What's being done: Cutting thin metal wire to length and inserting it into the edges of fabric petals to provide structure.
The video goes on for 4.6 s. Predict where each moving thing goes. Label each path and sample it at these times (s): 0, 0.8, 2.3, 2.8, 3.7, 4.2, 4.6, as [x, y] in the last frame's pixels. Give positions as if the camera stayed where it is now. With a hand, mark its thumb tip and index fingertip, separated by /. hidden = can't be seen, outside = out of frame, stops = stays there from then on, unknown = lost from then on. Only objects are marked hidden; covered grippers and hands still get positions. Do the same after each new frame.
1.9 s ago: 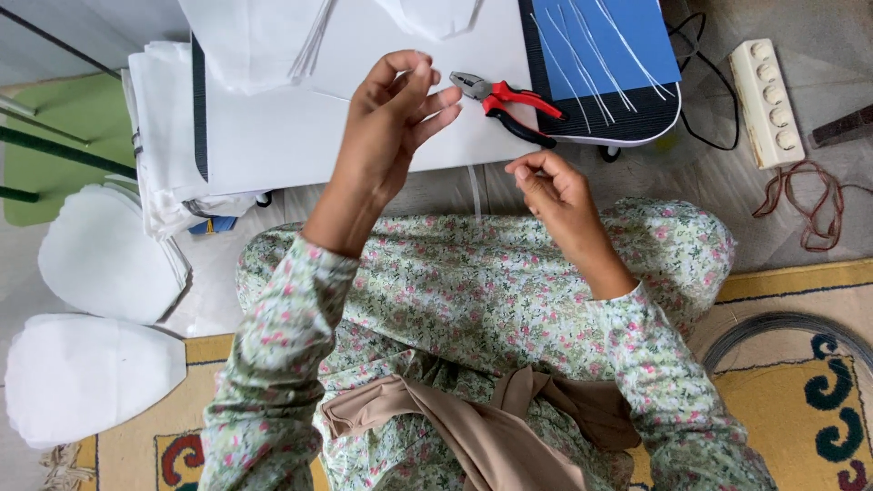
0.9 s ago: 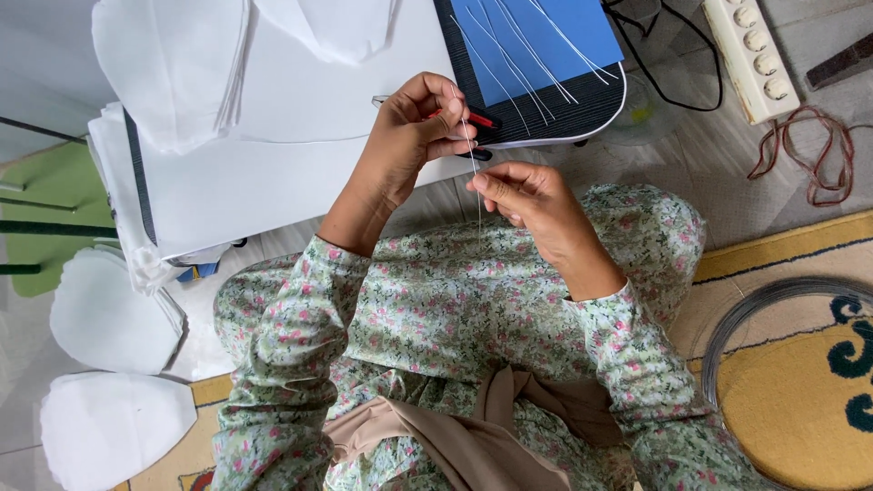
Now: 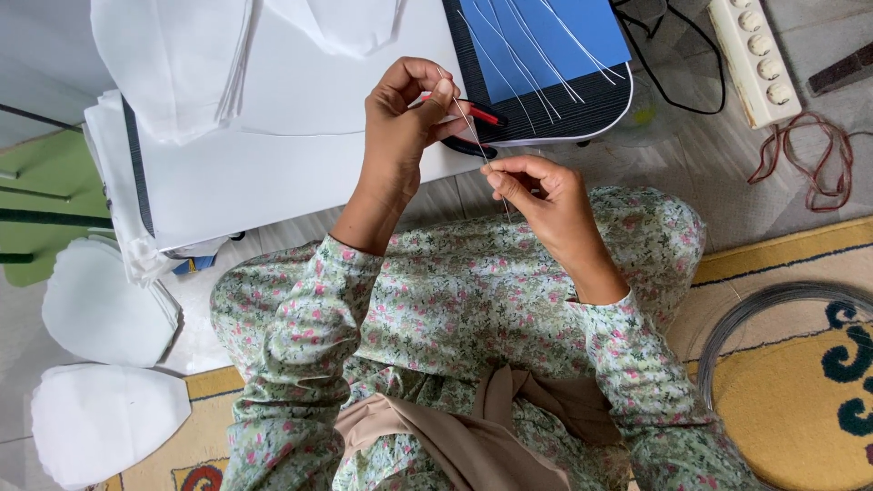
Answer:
short thin metal wire: [480, 147] [472, 146] [545, 147] hidden hidden hidden hidden
left hand: [452, 80]/[445, 85] [444, 86]/[435, 76] [462, 73]/[475, 53] [463, 74]/[478, 57] [461, 73]/[475, 56] [507, 51]/[539, 40] [517, 49]/[539, 43]
right hand: [492, 179]/[487, 165] [499, 191]/[489, 182] [540, 96]/[532, 93] [519, 127]/[533, 121] [528, 120]/[527, 122] [605, 119]/[597, 96] [594, 114]/[582, 92]

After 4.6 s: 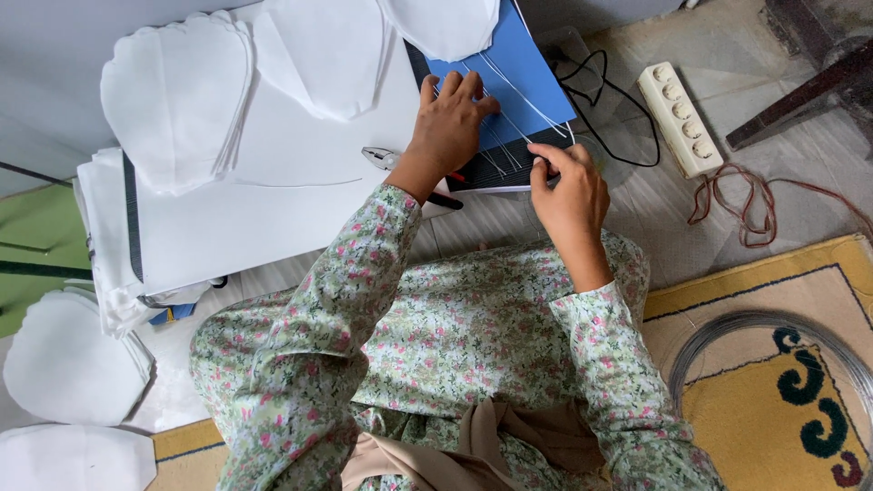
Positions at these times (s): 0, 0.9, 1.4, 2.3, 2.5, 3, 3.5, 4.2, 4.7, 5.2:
left hand: [476, 113]/[494, 108] [458, 119]/[480, 113] [449, 124]/[463, 131] [454, 121]/[470, 118] [450, 121]/[468, 119] [437, 119]/[458, 119] [463, 183]/[481, 169] [456, 236]/[469, 217] [550, 215]/[559, 217] [330, 188]/[322, 167]
right hand: [542, 163]/[530, 145] [523, 152]/[526, 154] [508, 162]/[511, 166] [537, 140]/[537, 145] [539, 139]/[538, 144] [521, 149]/[524, 152] [526, 148]/[530, 141] [497, 119]/[505, 116] [536, 229]/[554, 184] [765, 168]/[749, 146]

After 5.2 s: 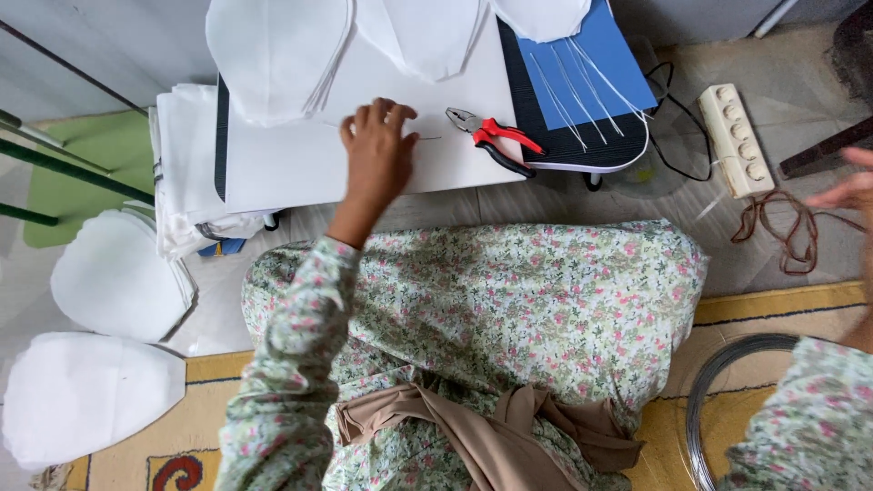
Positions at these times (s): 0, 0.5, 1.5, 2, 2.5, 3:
short thin metal wire: hidden hidden hidden hidden [619, 222] [759, 215]
short thin metal wire: [416, 138] [381, 122] [494, 119] [495, 118] [534, 92] [509, 173]
left hand: [416, 140]/[414, 119] [394, 128]/[409, 125] [486, 102]/[499, 86] [481, 96]/[497, 82] [516, 88]/[525, 73] [483, 166]/[487, 162]

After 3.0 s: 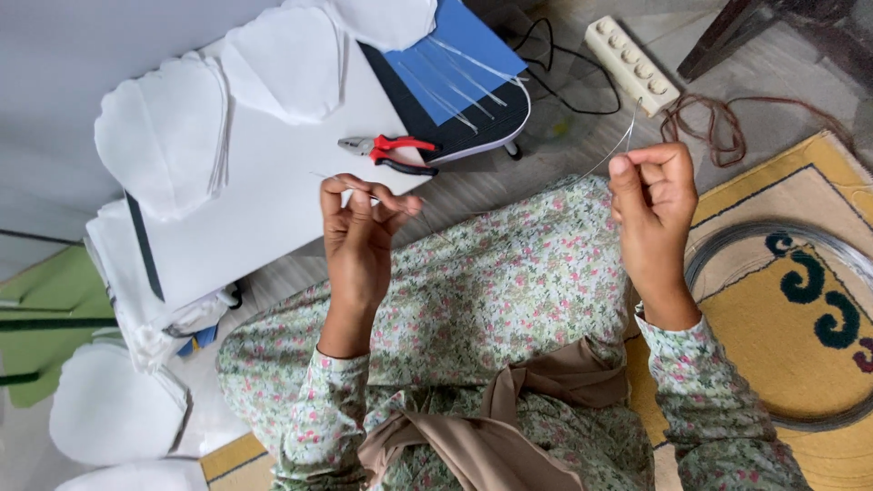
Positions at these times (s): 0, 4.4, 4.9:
short thin metal wire: [371, 194] [157, 233] hidden
long thin metal wire: hidden [250, 253] [292, 250]
left hand: [358, 192]/[363, 186] [102, 181]/[90, 210] unknown
right hand: [619, 161]/[628, 160] [271, 263]/[252, 277] [300, 241]/[287, 272]

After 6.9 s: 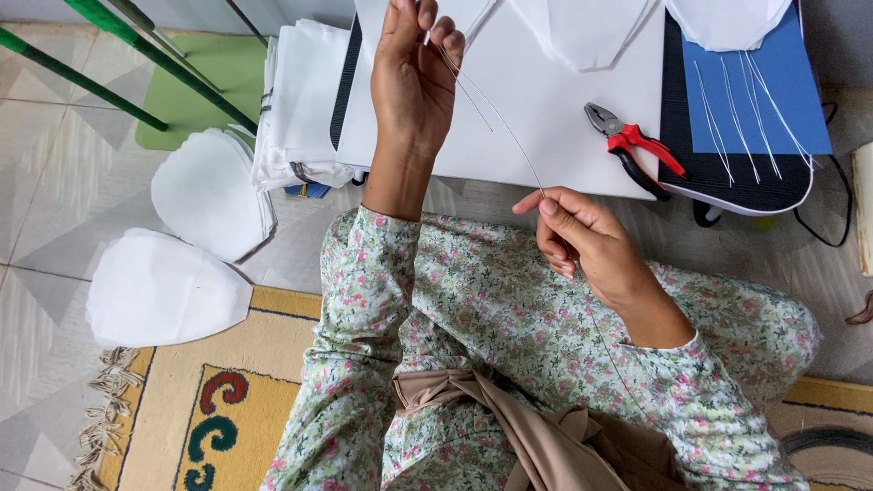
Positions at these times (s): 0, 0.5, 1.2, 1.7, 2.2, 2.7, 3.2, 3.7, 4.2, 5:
short thin metal wire: [447, 65] [450, 61] [466, 62] [481, 51] [472, 50] [495, 59] [470, 23] [484, 19] [524, 27] [552, 16]
long thin metal wire: [542, 190] [536, 161] [549, 155] [554, 138] [533, 122] [542, 146] [518, 91] [541, 114] [560, 125] [582, 119]
left hand: [408, 1]/[412, 16] [411, 6]/outside outside outside outside/[392, 3] outside outside outside outside outside
right hand: [542, 209]/[517, 212] [541, 188]/[518, 174] [552, 175]/[528, 155] [538, 97]/[519, 82] [535, 133]/[523, 100] [543, 124]/[516, 121] [516, 95]/[506, 110] [547, 121]/[526, 124] [560, 131]/[537, 127] [584, 132]/[551, 121]

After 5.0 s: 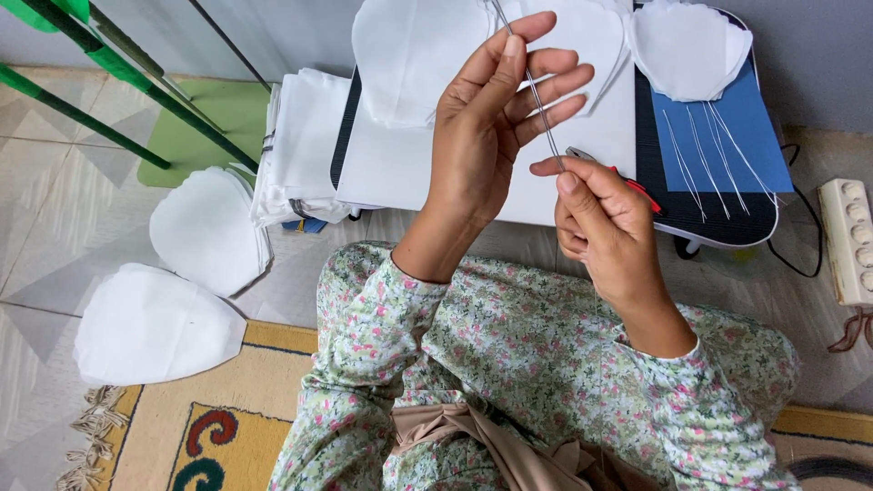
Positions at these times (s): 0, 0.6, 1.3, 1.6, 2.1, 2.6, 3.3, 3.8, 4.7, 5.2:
short thin metal wire: [532, 85] [532, 96] [543, 87] [545, 88] [576, 73] [570, 59] [539, 45] [537, 38] [538, 33] [528, 41]
long thin metal wire: [562, 169] [561, 181] [572, 179] [577, 179] [606, 162] [599, 149] [574, 140] [567, 132] [562, 132] [560, 148]
left hand: [516, 49]/[548, 24] [513, 53]/[546, 23] [527, 29]/[561, 7] [530, 27]/[563, 9] [567, 13]/[591, 3] outside/[572, 4] outside outside [544, 35]/[567, 18] [526, 21]/[552, 6]
right hand: [564, 179]/[535, 169] [564, 195]/[532, 168] [575, 192]/[539, 161] [579, 191]/[544, 161] [600, 181]/[605, 183] [602, 175]/[582, 148] [584, 164]/[561, 142] [573, 149]/[542, 138] [568, 140]/[535, 135] [576, 146]/[535, 149]

